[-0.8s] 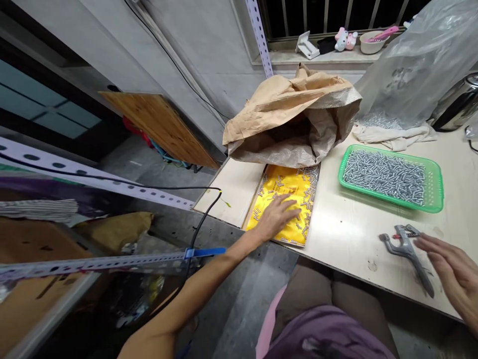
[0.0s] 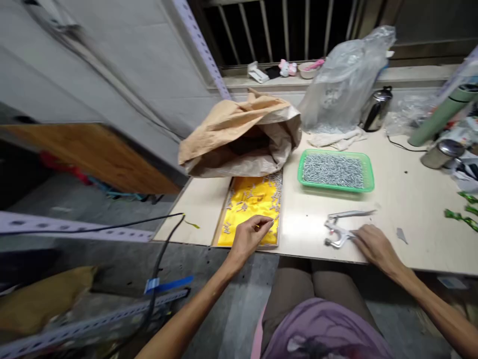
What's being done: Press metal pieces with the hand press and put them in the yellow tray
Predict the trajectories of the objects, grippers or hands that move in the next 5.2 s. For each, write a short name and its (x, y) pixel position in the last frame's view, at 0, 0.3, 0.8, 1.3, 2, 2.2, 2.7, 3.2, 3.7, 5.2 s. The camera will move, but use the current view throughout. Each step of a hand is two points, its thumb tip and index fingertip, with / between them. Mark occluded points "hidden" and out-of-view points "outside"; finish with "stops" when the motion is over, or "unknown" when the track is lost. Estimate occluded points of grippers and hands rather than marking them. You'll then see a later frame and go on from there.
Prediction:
silver hand press pliers: (331, 232) (325, 235) (326, 237) (326, 238) (324, 236) (327, 235) (339, 236) (339, 233) (325, 238) (323, 240)
left hand: (274, 222)/(275, 223) (319, 233)/(315, 237) (323, 242)/(317, 248) (322, 246)/(315, 253) (321, 246)/(314, 253) (323, 241)/(319, 240) (338, 241)/(342, 229) (337, 237)/(338, 224) (315, 247)/(311, 252) (273, 203)/(270, 208)

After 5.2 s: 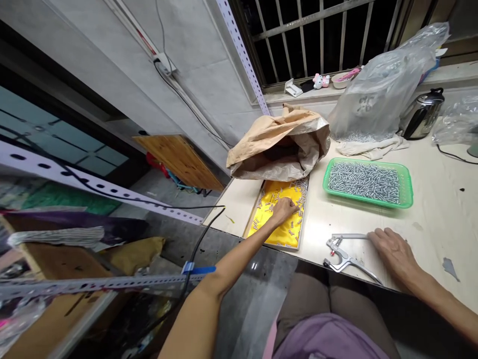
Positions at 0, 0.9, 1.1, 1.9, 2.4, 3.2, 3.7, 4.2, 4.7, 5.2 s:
silver hand press pliers: (344, 253) (341, 252) (342, 245) (341, 246) (341, 246) (362, 251) (355, 247) (335, 245) stops
left hand: (296, 208)/(292, 212) (332, 256)/(326, 260) (334, 254)/(327, 259) (335, 259)/(328, 264) (336, 261)/(329, 263) (357, 261)/(358, 240) (356, 250)/(353, 248) (372, 291)/(370, 263) (329, 252)/(324, 251) (318, 225)/(318, 226)
right hand: (382, 240)/(371, 242) (377, 238)/(370, 241) (374, 229)/(367, 232) (361, 219)/(355, 223) (354, 242)/(356, 226) (360, 250)/(361, 241) (361, 246)/(362, 254) (364, 232)/(364, 232) (365, 226)/(358, 228) (366, 225)/(359, 228)

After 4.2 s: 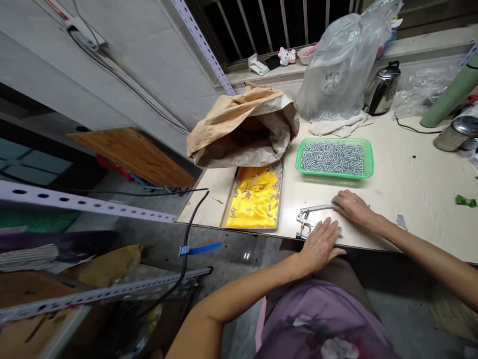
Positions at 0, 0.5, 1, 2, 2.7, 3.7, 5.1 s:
silver hand press pliers: (310, 219) (310, 218) (310, 221) (311, 220) (310, 220) (313, 221) (325, 214)
left hand: (342, 251)/(340, 229) (305, 226)/(301, 226) (292, 202)/(292, 204) (289, 217)/(288, 221) (303, 224)/(299, 230) (304, 230)/(297, 236) (328, 217)/(327, 215)
right hand: (335, 204)/(335, 204) (336, 198)/(331, 201) (336, 197)/(331, 201) (336, 198)/(331, 202) (335, 199)/(332, 202) (326, 228)/(329, 203) (330, 216)/(326, 213)

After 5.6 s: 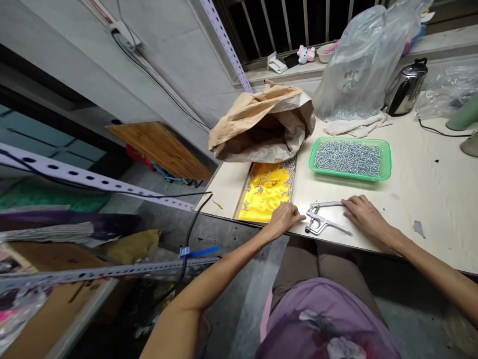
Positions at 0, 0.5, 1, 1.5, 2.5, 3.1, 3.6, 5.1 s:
silver hand press pliers: (320, 217) (317, 216) (315, 215) (316, 215) (328, 212) (328, 214) (325, 221) (339, 217)
left hand: (303, 214)/(298, 218) (304, 222)/(302, 223) (277, 151)/(279, 151) (243, 200)/(245, 203) (318, 216)/(318, 220) (318, 221)/(314, 227) (318, 230)/(314, 234) (340, 228)/(344, 216)
right hand: (345, 209)/(339, 202) (349, 204)/(343, 208) (352, 205)/(344, 209) (353, 205)/(344, 209) (358, 195)/(354, 199) (357, 196)/(353, 201) (351, 203)/(349, 207) (342, 218)/(341, 210)

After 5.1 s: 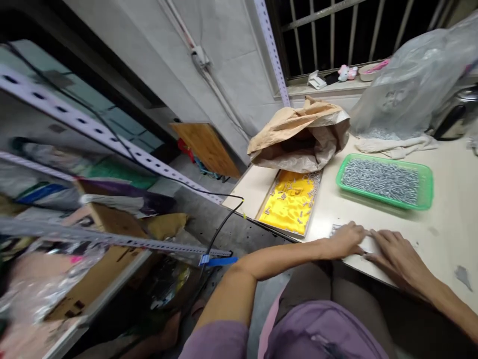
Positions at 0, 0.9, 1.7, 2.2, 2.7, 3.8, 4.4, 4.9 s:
silver hand press pliers: (364, 242) (339, 237) (341, 238) (341, 239) (343, 233) (338, 241) (342, 243) (357, 243)
left hand: (363, 255)/(369, 243) (325, 239)/(322, 240) (265, 198)/(265, 201) (274, 208)/(275, 210) (329, 232)/(330, 235) (336, 250)/(325, 251) (335, 243)/(332, 240) (361, 246)/(362, 235)
right hand: (367, 245)/(366, 235) (382, 232)/(372, 234) (384, 236)/(374, 239) (384, 235)/(374, 238) (382, 223)/(375, 226) (372, 225)/(366, 230) (358, 261)/(366, 238) (366, 244)/(367, 235)

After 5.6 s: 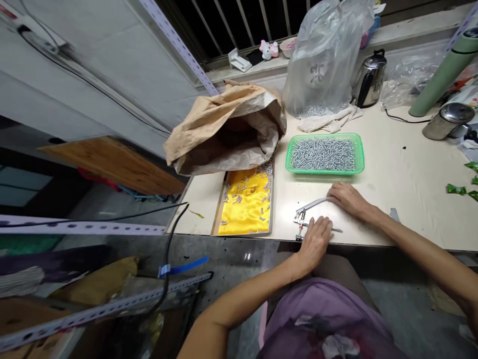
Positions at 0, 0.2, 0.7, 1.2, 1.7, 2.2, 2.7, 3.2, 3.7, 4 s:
left hand: (330, 233)/(334, 223) (331, 232)/(333, 223) (283, 251)/(294, 246) (252, 230)/(250, 233) (259, 218)/(260, 220) (266, 228)/(266, 229) (260, 213)/(262, 216) (301, 227)/(300, 230) (301, 229)/(298, 233) (301, 231)/(297, 237)
right hand: (328, 195)/(329, 197) (316, 196)/(312, 200) (291, 227)/(293, 234) (315, 142)/(316, 142) (317, 155)/(315, 142) (317, 173)/(313, 163) (319, 210)/(315, 207) (328, 227)/(324, 222) stops

